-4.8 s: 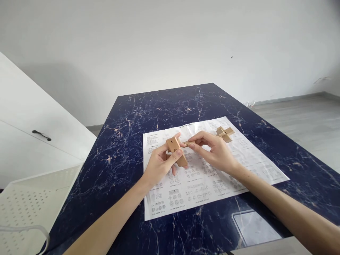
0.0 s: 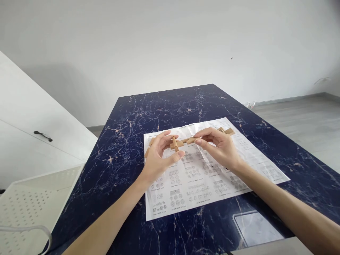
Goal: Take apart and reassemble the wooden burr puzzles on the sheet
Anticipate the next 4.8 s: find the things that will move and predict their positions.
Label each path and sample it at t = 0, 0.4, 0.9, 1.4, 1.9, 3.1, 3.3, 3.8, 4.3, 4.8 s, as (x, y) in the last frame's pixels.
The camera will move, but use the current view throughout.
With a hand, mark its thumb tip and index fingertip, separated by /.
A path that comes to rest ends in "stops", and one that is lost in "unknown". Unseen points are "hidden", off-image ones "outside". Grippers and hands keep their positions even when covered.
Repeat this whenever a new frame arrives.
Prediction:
flat slotted wooden piece: (175, 145) (175, 144) (175, 144) (174, 144) (174, 143) (150, 134) (157, 137) (167, 144) (170, 153) (169, 158)
flat notched wooden piece: (185, 142) (186, 141) (186, 141) (186, 141) (186, 140) (179, 149) (178, 153) (180, 152) (186, 154) (182, 156)
left hand: (184, 153)/(173, 133) (184, 152)/(174, 133) (183, 152)/(173, 133) (183, 151)/(173, 133) (183, 152)/(173, 134) (162, 138)/(149, 125) (166, 143)/(155, 125) (175, 155)/(167, 128) (175, 165)/(176, 136) (180, 164)/(184, 142)
right hand: (195, 141)/(195, 139) (195, 141)/(195, 139) (195, 140)/(196, 139) (196, 140)/(196, 138) (196, 140)/(196, 138) (188, 146)/(187, 144) (186, 149)/(185, 148) (190, 144)/(187, 143) (193, 141)/(189, 143) (190, 147)/(185, 144)

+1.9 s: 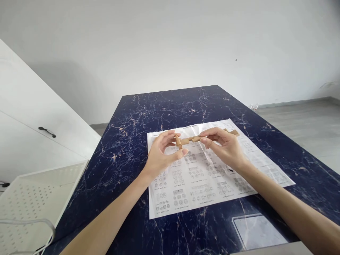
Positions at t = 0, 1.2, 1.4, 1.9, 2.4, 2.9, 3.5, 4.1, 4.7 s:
flat slotted wooden piece: (179, 142) (155, 133) (161, 136) (172, 143) (174, 152) (174, 157) (172, 150) (170, 144) (166, 143)
flat notched wooden piece: (191, 140) (183, 149) (183, 152) (185, 151) (190, 153) (186, 155) (187, 151) (172, 147) (169, 145)
left hand: (187, 151)/(177, 133) (166, 137)/(153, 124) (170, 142)/(159, 124) (179, 155)/(171, 127) (179, 164)/(180, 136) (184, 164)/(188, 141) (185, 160)/(186, 156) (172, 149)/(173, 142) (171, 146)/(166, 134)
right hand: (201, 140)/(201, 138) (193, 146)/(192, 144) (190, 149)/(189, 147) (194, 144)/(191, 142) (197, 141)/(192, 143) (194, 146)/(189, 144) (195, 147)/(190, 144) stops

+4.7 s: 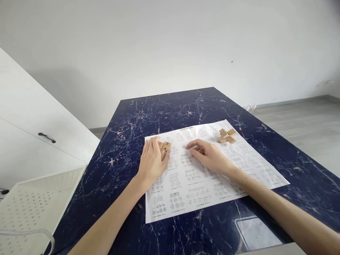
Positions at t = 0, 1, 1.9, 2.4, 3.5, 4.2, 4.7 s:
flat slotted wooden piece: (163, 147) (161, 150) (150, 149) stops
flat notched wooden piece: (166, 149) (163, 150) hidden hidden (156, 151) stops
chunky wooden burr puzzle: (227, 136) (227, 136) (222, 133) (220, 134) (185, 163) (175, 158) (178, 160)
left hand: (168, 150)/(162, 138) (166, 149)/(167, 145) (175, 157)/(178, 153) (174, 158)/(180, 157) (191, 175)/(193, 156) (184, 173)/(173, 145) (189, 176)/(177, 146)
right hand: (191, 150)/(188, 150) (191, 150)/(188, 150) (219, 132)/(217, 124) (218, 134)/(213, 128) (185, 173)/(179, 155) (186, 162)/(179, 154) (187, 161)/(181, 159)

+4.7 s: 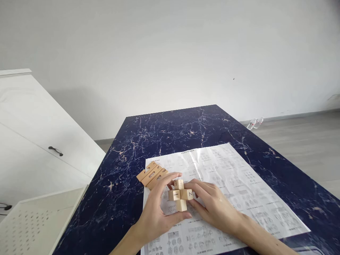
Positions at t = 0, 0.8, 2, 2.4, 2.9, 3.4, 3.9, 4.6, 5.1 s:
chunky wooden burr puzzle: (180, 195) (180, 197) (183, 204) (182, 202) (180, 199) (182, 199) (181, 196) (190, 230) (189, 219)
left hand: (192, 217)/(179, 177) (189, 214)/(179, 180) (188, 222)/(190, 195) (188, 215)/(187, 199) (187, 214)/(182, 195) (191, 212)/(179, 195) (193, 208)/(178, 191) outside/(194, 217) outside/(191, 200)
right hand: (191, 195)/(183, 194) (191, 197)/(190, 200) (188, 202)/(200, 214) (186, 203)/(192, 213) (188, 201)/(188, 208) (190, 200)/(194, 210) (191, 198)/(193, 206) (192, 247)/(200, 254) (191, 215)/(192, 227)

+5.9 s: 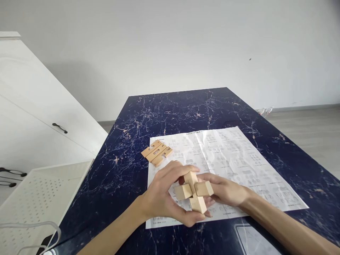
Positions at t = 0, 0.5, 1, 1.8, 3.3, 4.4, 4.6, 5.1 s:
chunky wooden burr puzzle: (194, 191) (194, 190) (193, 183) (185, 167) (185, 163) (170, 154) (170, 156) (172, 160)
notched wooden block: hidden hidden hidden hidden hidden (191, 153) (187, 159) (185, 164)
left hand: (210, 226)/(200, 174) (207, 226)/(199, 172) (205, 218)/(195, 167) (194, 177)/(184, 155) (188, 174)/(188, 167) (163, 147)/(178, 157) (163, 148)/(179, 162) (163, 150)/(180, 159)
right hand: (193, 189)/(198, 200) (195, 187)/(198, 199) (197, 184)/(199, 196) (186, 181)/(188, 182) (191, 171)/(192, 179) (193, 159)/(198, 165) (190, 163)/(194, 166) (190, 165)/(190, 162)

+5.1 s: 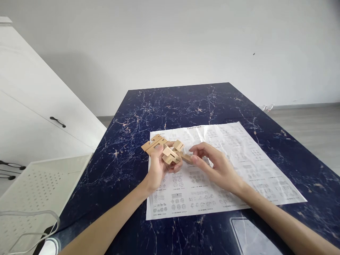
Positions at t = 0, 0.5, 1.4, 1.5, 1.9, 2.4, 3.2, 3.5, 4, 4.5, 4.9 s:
chunky wooden burr puzzle: (172, 153) (187, 164) (187, 173) (188, 173) (187, 174) (184, 162) (178, 159) (178, 162) (175, 159) (176, 162) (176, 165)
notched wooden block: hidden hidden hidden hidden hidden (185, 159) (190, 147) (190, 151) (187, 154) (183, 159) hidden
left hand: (164, 142)/(180, 152) (176, 157)/(192, 153) (199, 199)/(198, 163) (200, 203)/(200, 166) (199, 204)/(196, 165) (195, 174)/(182, 157) (190, 167)/(173, 156) (191, 169)/(177, 153) (189, 166)/(177, 148) (190, 168)/(183, 152) (181, 164)/(185, 156)

